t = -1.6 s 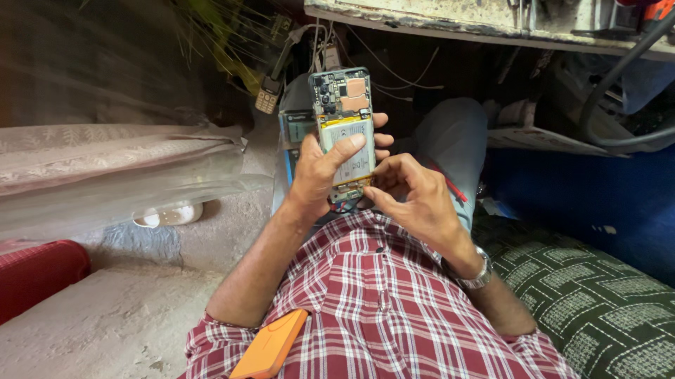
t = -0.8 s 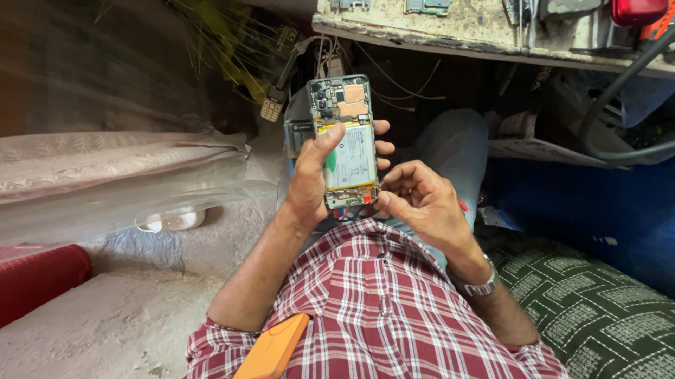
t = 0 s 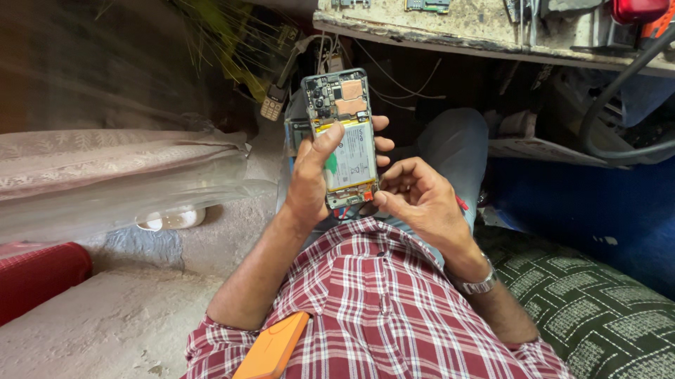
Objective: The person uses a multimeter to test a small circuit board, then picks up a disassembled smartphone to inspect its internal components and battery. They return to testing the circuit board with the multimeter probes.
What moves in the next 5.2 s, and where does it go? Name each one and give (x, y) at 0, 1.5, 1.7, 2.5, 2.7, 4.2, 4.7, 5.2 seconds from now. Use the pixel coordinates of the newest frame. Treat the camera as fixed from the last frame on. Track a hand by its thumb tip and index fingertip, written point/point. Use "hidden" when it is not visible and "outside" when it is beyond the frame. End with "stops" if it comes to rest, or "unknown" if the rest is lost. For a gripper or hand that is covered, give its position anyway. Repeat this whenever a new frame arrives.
disassembled smartphone with exposed battery: (342, 138) (349, 145) (349, 144) (355, 154) (355, 157) (358, 167) (350, 157) (344, 153)
left hand: (331, 126)/(370, 114) (347, 138)/(371, 114) (349, 140)/(369, 114) (345, 140)/(355, 123) (344, 142)/(353, 124) (341, 152)/(356, 140) (342, 145)/(348, 130) (337, 140)/(343, 123)
right hand: (383, 195)/(386, 177) (378, 192)/(372, 183) (376, 191)/(370, 181) (378, 190)/(370, 192) (375, 191)/(368, 189) (384, 194)/(372, 195) (394, 183)/(374, 182) (389, 200)/(373, 185)

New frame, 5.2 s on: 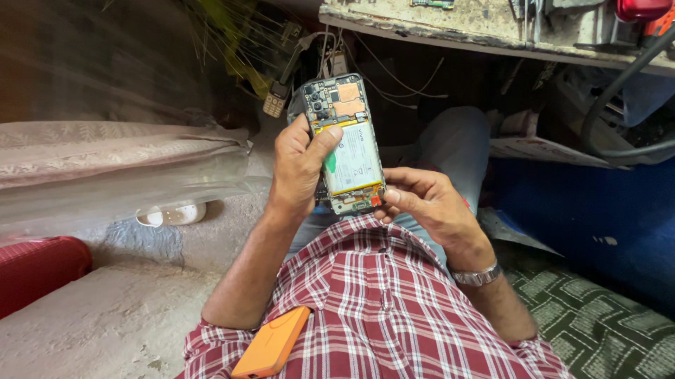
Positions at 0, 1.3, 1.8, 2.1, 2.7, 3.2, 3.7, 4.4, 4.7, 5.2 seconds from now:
disassembled smartphone with exposed battery: (345, 144) (492, 61) (394, 121) (389, 126) (388, 131) (388, 130) (387, 132) (385, 134) stops
left hand: (338, 131)/(344, 113) (426, 138)/(435, 127) (409, 80)/(411, 85) (402, 86)/(406, 83) (405, 90)/(407, 87) (403, 90)/(407, 88) (403, 91)/(407, 94) (400, 89)/(405, 96) (404, 97)/(404, 99) (402, 99)/(403, 102)
right hand: (390, 191)/(374, 177) (507, 131)/(498, 109) (423, 177)/(413, 158) (419, 180)/(408, 165) (416, 183)/(404, 166) (416, 183)/(403, 166) (417, 183)/(401, 167) (415, 186)/(400, 171) stops

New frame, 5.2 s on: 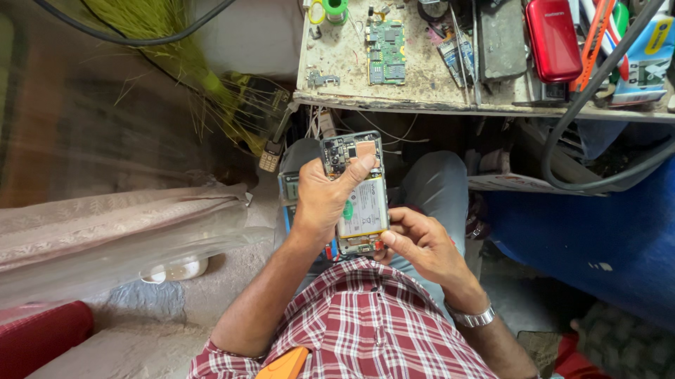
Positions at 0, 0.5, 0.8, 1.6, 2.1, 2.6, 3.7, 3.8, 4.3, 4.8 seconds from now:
disassembled smartphone with exposed battery: (356, 193) (357, 193) (356, 195) (359, 195) (402, 245) (446, 241) (520, 80) (535, 69) (597, 10) outside
blue digital multimeter: (290, 212) (290, 212) (290, 212) (290, 212) (290, 212) (290, 212) (290, 212) (290, 212) (290, 212) (325, 183)
left hand: (367, 162)/(369, 162) (367, 167)/(371, 160) (369, 170)/(372, 164) (372, 171)/(372, 163) (412, 219)/(413, 215) (416, 221)/(422, 213) (327, 130)/(329, 121) (311, 143)/(313, 134) (290, 161)/(292, 153) (294, 163)/(294, 157)
right hand: (388, 235)/(375, 221) (388, 235)/(375, 222) (387, 237)/(374, 223) (389, 236)/(376, 223) (418, 273)/(406, 273) (465, 274)/(448, 267) (533, 126)/(509, 124) (548, 117)/(519, 118) (614, 52)/(572, 60) (621, 7)/(596, 2)

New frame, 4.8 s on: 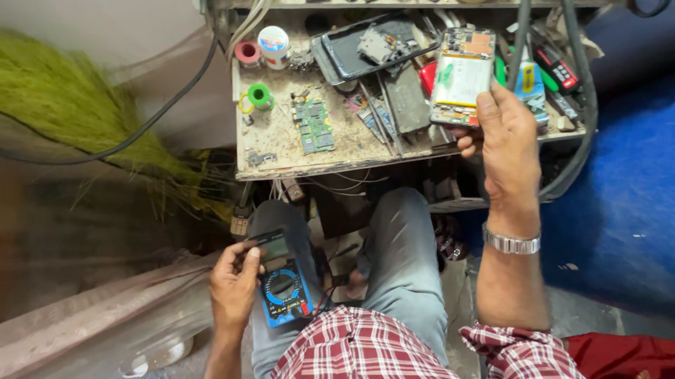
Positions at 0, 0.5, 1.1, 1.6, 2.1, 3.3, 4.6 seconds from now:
blue digital multimeter: (280, 278) (282, 285) (275, 298) (281, 282) (281, 278) (293, 284) (293, 284)
red multimeter probe with lead: hidden hidden hidden (402, 238) (458, 273) hidden (290, 293)
left hand: (256, 253)/(255, 245) (265, 260)/(259, 254) (275, 291)/(262, 279) (275, 283)/(269, 271) (271, 282)/(267, 269) (378, 311)/(391, 288) (309, 270)/(319, 257)
right hand: (485, 94)/(470, 84) (476, 140)/(510, 116) (341, 303)/(335, 291) (397, 243)/(407, 234) (443, 267)/(456, 269) outside/(306, 358) (326, 312)/(328, 261)

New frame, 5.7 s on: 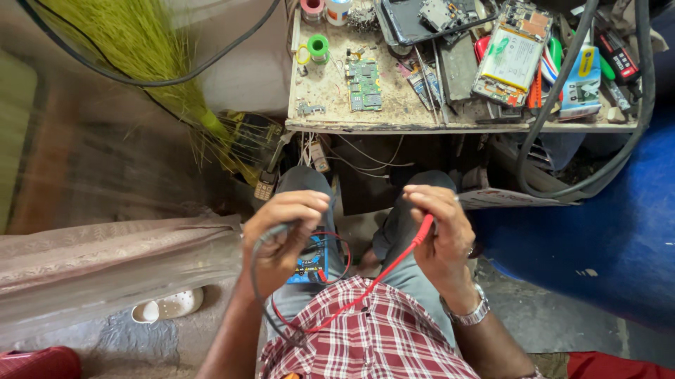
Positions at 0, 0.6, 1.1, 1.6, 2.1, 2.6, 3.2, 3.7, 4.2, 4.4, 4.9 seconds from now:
red multimeter probe with lead: (425, 225) (382, 227) (409, 216) (428, 89) (420, 84) (415, 84) (413, 85) (414, 86) (416, 79) (413, 80) (411, 83)
black multimeter probe with lead: (285, 226) (306, 225) (293, 202) (319, 67) (311, 49) (322, 56) (324, 55) (325, 55) (323, 53) stops
left hand: (317, 220)/(315, 210) (337, 220)/(343, 203) (327, 203)/(331, 175) (345, 73)/(343, 62) (341, 55)/(335, 42) (349, 64)/(340, 46) (349, 66)/(341, 50) (347, 64)/(341, 50) (335, 67)/(331, 66) (338, 67)/(333, 64) (344, 61)/(336, 53)
right hand: (410, 205)/(413, 196) (378, 219)/(377, 206) (390, 202)/(405, 198) (411, 79)/(419, 77) (405, 72)/(409, 75) (399, 70)/(404, 73) (398, 72)/(402, 77) stops

